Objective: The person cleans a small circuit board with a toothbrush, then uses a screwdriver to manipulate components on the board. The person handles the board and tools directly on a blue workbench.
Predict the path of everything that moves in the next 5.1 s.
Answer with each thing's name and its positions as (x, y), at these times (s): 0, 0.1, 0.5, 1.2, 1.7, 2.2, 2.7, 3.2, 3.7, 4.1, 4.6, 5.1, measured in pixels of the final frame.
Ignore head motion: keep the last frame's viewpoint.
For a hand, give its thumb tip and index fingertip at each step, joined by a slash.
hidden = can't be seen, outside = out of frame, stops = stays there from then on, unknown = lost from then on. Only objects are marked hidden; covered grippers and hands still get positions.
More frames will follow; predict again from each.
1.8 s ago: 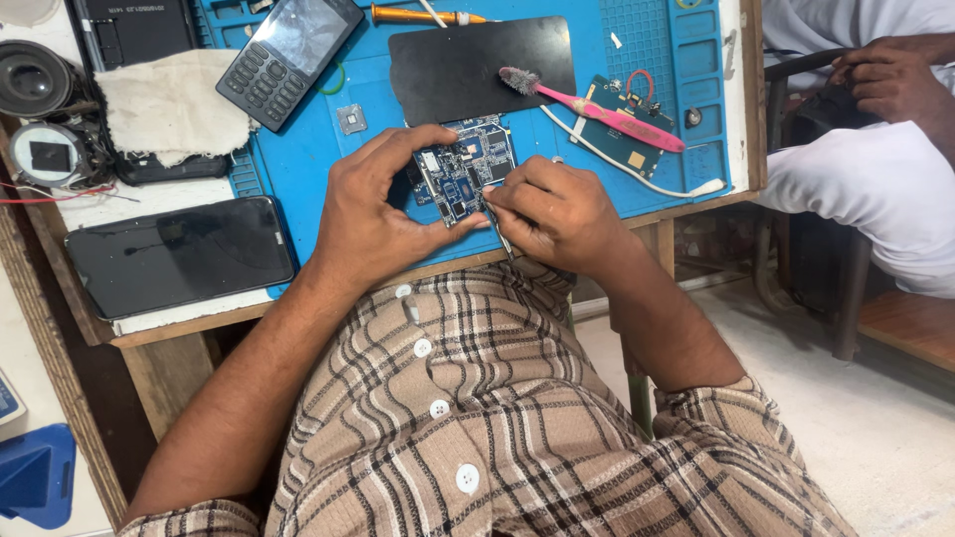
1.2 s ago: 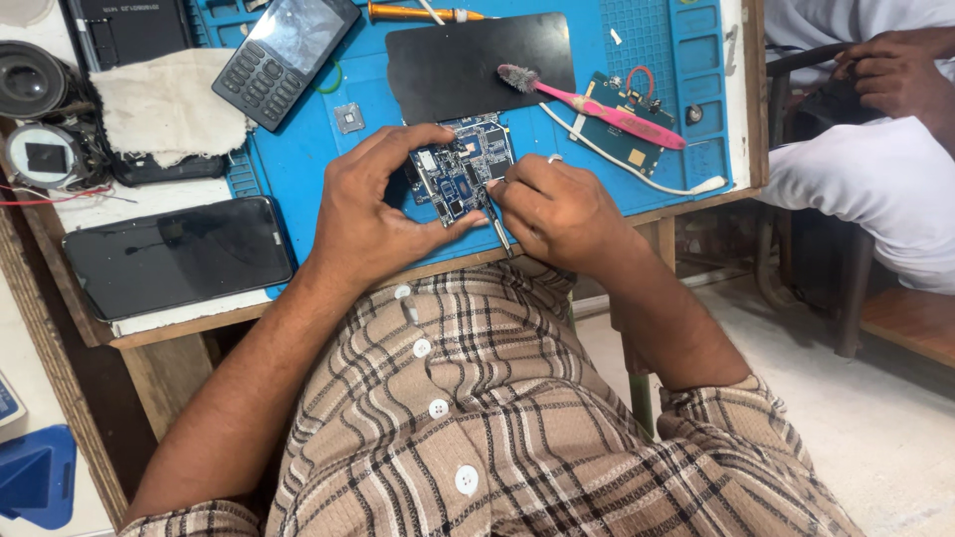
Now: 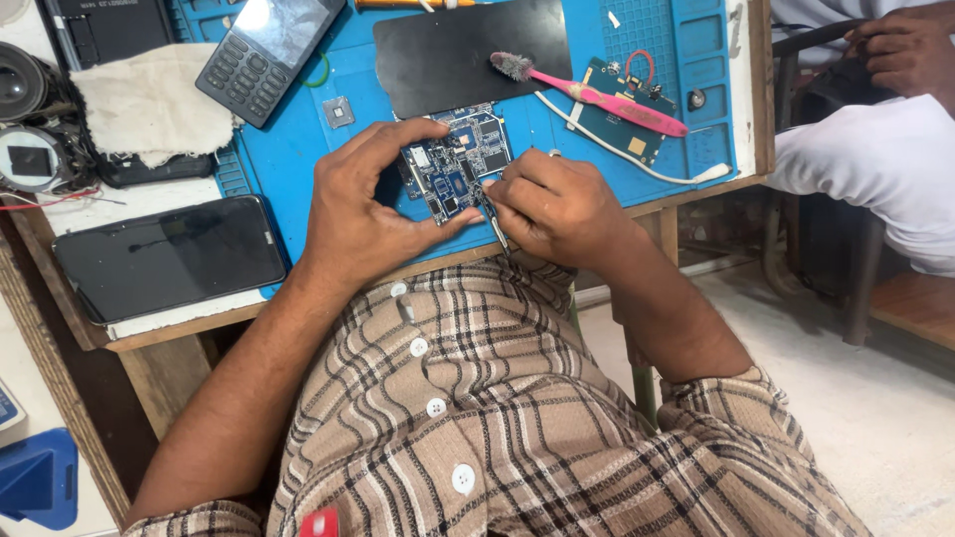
right hand: (496, 204)/(495, 195) (492, 206)/(491, 195) (491, 204)/(493, 192) (491, 209)/(489, 197) (487, 207)/(489, 195) (499, 200)/(494, 188) (487, 205)/(487, 196) (487, 204)/(484, 195) (493, 209)/(486, 189) (497, 197)/(497, 185) (514, 182)/(501, 159) (493, 207)/(488, 197)

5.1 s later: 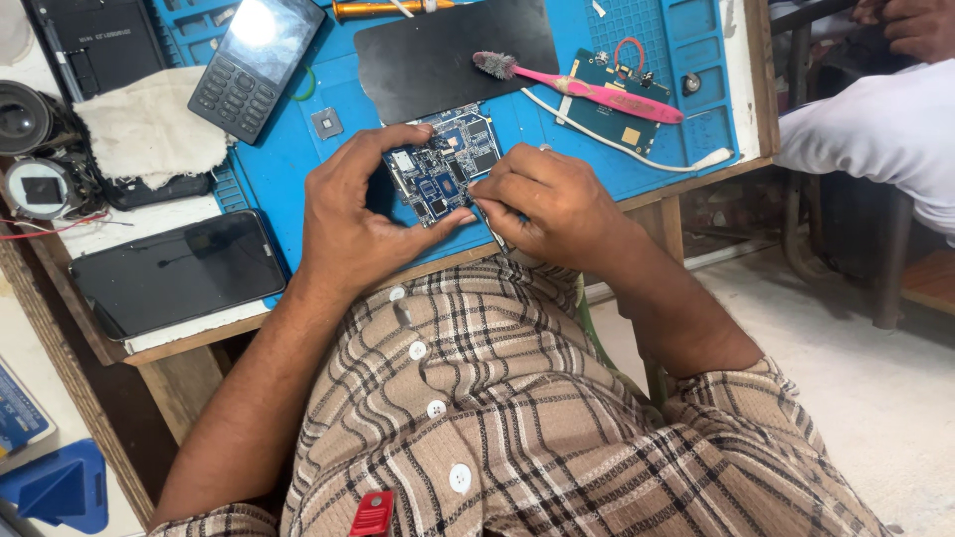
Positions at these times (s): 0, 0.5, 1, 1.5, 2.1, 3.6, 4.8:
blue L-shaped circuit board with a long narrow arm: (431, 182) (430, 184) (432, 182) (435, 184) (411, 191) (416, 201) (412, 200)
left hand: (473, 220)/(425, 133) (473, 227)/(424, 132) (473, 227)/(424, 133) (477, 230)/(428, 137) (459, 237)/(400, 119) (459, 245)/(403, 133) (458, 243)/(405, 132)
right hand: (486, 204)/(480, 195) (480, 208)/(473, 194) (481, 204)/(478, 195) (493, 209)/(484, 192) (511, 186)/(481, 159) (483, 195)/(479, 185) (520, 171)/(492, 145)

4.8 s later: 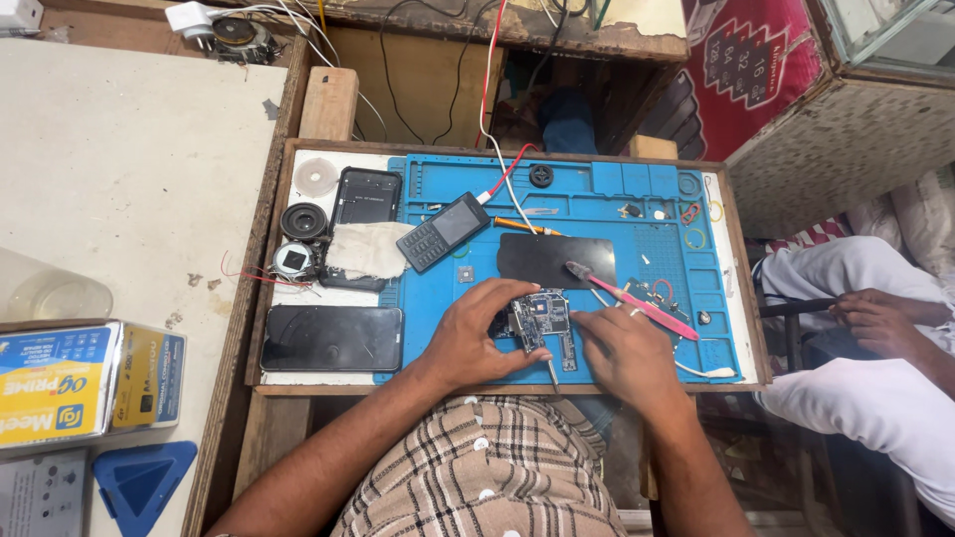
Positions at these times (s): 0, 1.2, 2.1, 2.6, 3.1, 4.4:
right hand: (589, 336)/(574, 315) (573, 333)/(570, 320) (566, 340)/(564, 329) (562, 339)/(557, 320) (566, 343)/(559, 326) (558, 353)/(557, 342)

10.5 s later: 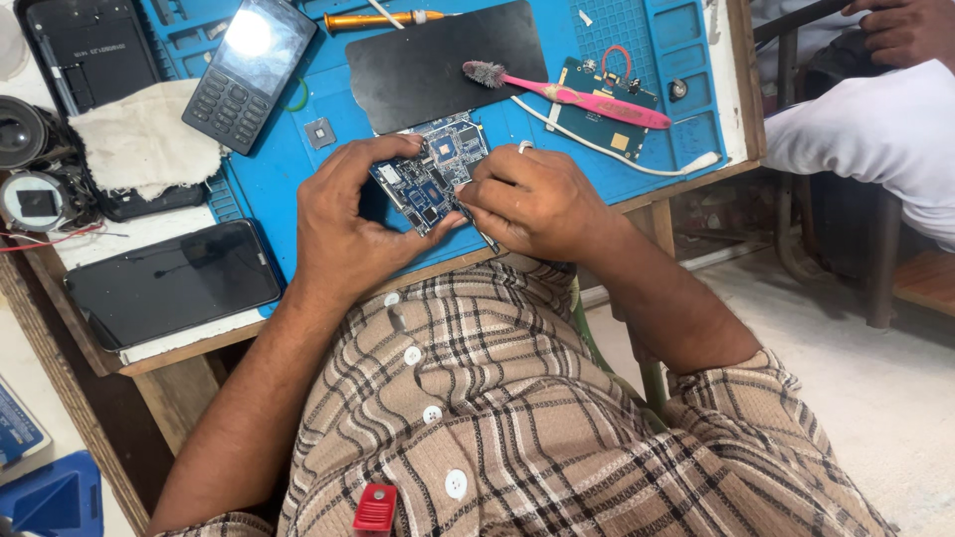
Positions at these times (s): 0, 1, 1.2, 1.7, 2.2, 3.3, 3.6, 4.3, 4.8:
blue L-shaped circuit board with a long narrow arm: hidden (417, 186) (397, 177) (383, 175) (379, 178) (382, 181) (377, 181) stops
right hand: (470, 210)/(469, 198) (482, 198)/(478, 189) (496, 174)/(485, 159) (493, 190)/(482, 182) (472, 218)/(455, 217) (463, 221)/(445, 212) (463, 221)/(442, 212) (460, 217)/(438, 213) (448, 220)/(428, 216)

